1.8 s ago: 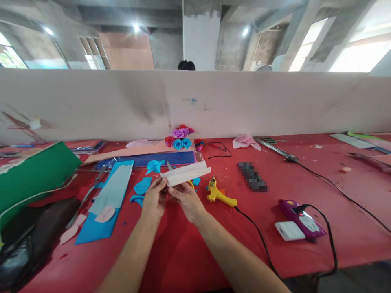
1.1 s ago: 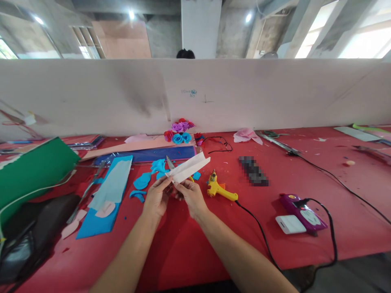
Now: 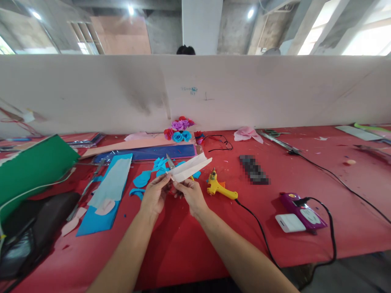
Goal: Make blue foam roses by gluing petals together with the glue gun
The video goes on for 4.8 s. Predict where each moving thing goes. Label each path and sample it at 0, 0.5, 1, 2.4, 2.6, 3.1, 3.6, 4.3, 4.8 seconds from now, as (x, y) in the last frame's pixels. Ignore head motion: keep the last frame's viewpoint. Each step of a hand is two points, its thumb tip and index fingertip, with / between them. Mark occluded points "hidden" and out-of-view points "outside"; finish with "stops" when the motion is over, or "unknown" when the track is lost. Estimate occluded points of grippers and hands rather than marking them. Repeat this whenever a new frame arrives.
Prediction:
pale pink paper strip: (189, 168) (187, 169) (187, 168) (198, 175) (198, 174) (197, 175) (195, 174) (195, 175) (197, 177)
right hand: (174, 181)/(174, 187) (173, 181)/(174, 190) (174, 180)/(176, 189) (182, 176)/(181, 175) (181, 177)/(179, 176) (180, 178)/(178, 176) (172, 187)/(174, 178) (170, 187)/(171, 179) (174, 184)/(174, 182)

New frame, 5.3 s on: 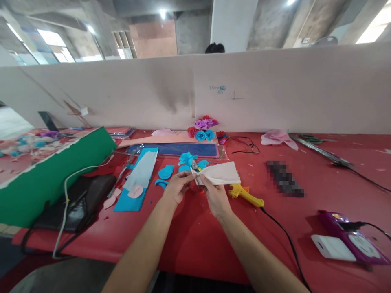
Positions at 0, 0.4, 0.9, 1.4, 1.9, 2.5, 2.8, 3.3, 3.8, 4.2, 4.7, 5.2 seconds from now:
pale pink paper strip: (218, 174) (219, 175) (216, 175) (216, 176) (216, 179) (212, 178) (211, 181) (215, 180) (217, 182) (215, 183) (217, 182) (213, 180)
blue rose on a stem: (187, 160) (190, 159) (188, 160) (186, 162) (187, 163) (184, 163) (183, 163) (187, 162) (189, 160) (188, 162) (194, 158) (194, 155)
right hand: (203, 176)/(201, 172) (203, 177)/(201, 171) (197, 181)/(197, 175) (199, 180)/(199, 177) (198, 180)/(198, 175) (205, 175)/(201, 175) (197, 180)/(198, 176) (197, 181)/(198, 176) (197, 181)/(199, 177) (196, 182)/(197, 178) (199, 180)/(199, 175) (204, 177)/(203, 172)

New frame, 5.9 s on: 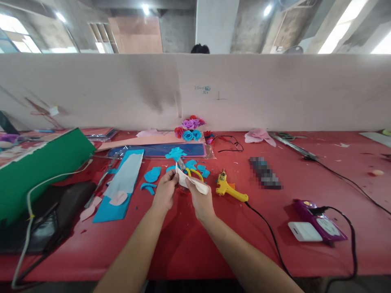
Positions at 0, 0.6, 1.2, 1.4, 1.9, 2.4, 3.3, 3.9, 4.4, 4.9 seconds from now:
pale pink paper strip: (192, 182) (181, 183) (189, 204) (180, 204) (172, 199) (171, 176) (173, 171) (179, 165) (179, 167) (192, 167)
blue rose on a stem: (176, 154) (173, 150) (196, 166) (196, 167) (199, 167) (205, 167) (204, 164) (207, 167) (202, 169) (207, 168)
left hand: (183, 173)/(183, 172) (176, 173)/(173, 169) (183, 184)/(177, 180) (184, 184)/(179, 180) (184, 183)/(181, 179) (187, 185)/(186, 180) (191, 181)/(189, 178) (191, 180)/(190, 173) (188, 175)/(187, 176) (191, 182)/(194, 175)
right hand: (188, 178)/(184, 176) (199, 176)/(192, 168) (183, 188)/(177, 183) (186, 184)/(180, 182) (185, 184)/(181, 180) (189, 181)/(187, 180) (190, 177)/(194, 176) (192, 176)/(195, 180) (186, 181)/(188, 186) (193, 175)/(193, 181)

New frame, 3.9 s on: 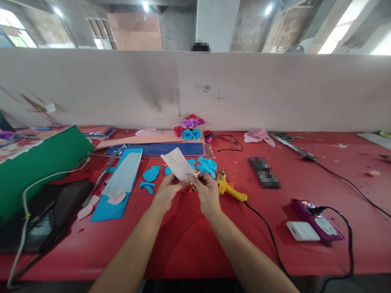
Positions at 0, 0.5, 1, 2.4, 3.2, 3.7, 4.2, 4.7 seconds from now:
pale pink paper strip: (178, 164) (178, 166) (192, 167) (192, 191) (191, 189) (190, 190) (189, 189) (188, 175)
blue rose on a stem: (206, 166) (201, 169) (207, 168) (195, 165) (193, 165) (187, 161) (182, 162) (164, 158)
left hand: (190, 180)/(189, 173) (187, 175)/(187, 175) (190, 181)/(194, 174) (188, 180)/(192, 176) (190, 182)/(190, 181) (187, 178)/(189, 174) (185, 179)/(183, 178) (179, 174)/(175, 174)
right hand: (191, 176)/(194, 179) (185, 181)/(188, 186) (193, 175)/(192, 181) (189, 177)/(188, 175) (187, 179)/(186, 177) (186, 181)/(185, 180) (187, 180)/(188, 178) (191, 181)/(191, 166)

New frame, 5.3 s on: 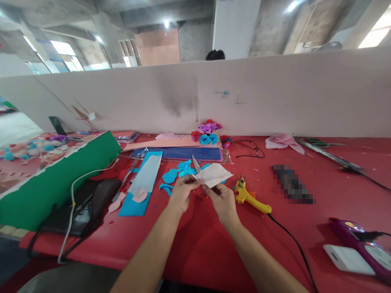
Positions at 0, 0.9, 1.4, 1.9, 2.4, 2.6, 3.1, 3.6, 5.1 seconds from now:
pale pink paper strip: (213, 175) (209, 172) (210, 172) (206, 173) (203, 172) (204, 172) (204, 174) (200, 172) (202, 177)
blue rose on a stem: (185, 168) (189, 168) (190, 167) (187, 164) (185, 164) (191, 160) (190, 161) (187, 162) (194, 162)
left hand: (204, 181)/(200, 180) (205, 181)/(201, 180) (205, 181)/(204, 185) (201, 177)/(200, 177) (200, 177)/(196, 176) (207, 183)/(205, 175) (204, 180)/(203, 176) (199, 175)/(199, 172) (202, 180)/(200, 179)
right hand: (204, 186)/(202, 181) (204, 187)/(200, 183) (203, 185)/(202, 190) (203, 188)/(204, 193) (203, 188)/(199, 187) (207, 186)/(202, 185) (203, 188)/(204, 191) (201, 188)/(199, 190) (201, 190)/(200, 191)

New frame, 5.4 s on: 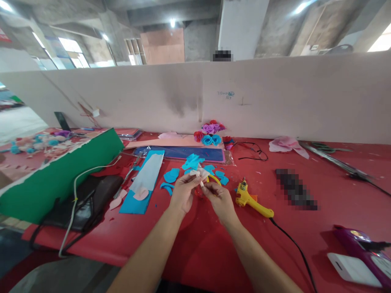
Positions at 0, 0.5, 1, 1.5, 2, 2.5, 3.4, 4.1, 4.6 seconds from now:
pale pink paper strip: (201, 175) (200, 177) (204, 179) (202, 183) (202, 182) (203, 181) (205, 177) (202, 175) (208, 173)
blue rose on a stem: (193, 163) (192, 165) (198, 168) (199, 169) (194, 172) (200, 169) (204, 162) (198, 161) (205, 160)
left hand: (203, 178)/(200, 174) (205, 180)/(201, 175) (206, 183)/(206, 180) (206, 189)/(203, 187) (207, 185)/(203, 181) (208, 186)/(210, 186) (207, 183)/(208, 186) (206, 182)/(207, 178) (210, 183)/(211, 178)
right hand: (201, 187)/(200, 190) (203, 188)/(202, 188) (204, 187)/(201, 186) (203, 194)/(203, 193) (203, 189)/(201, 189) (205, 188)/(204, 191) (208, 188)/(207, 193) (208, 185)/(207, 189) (209, 185)/(210, 187)

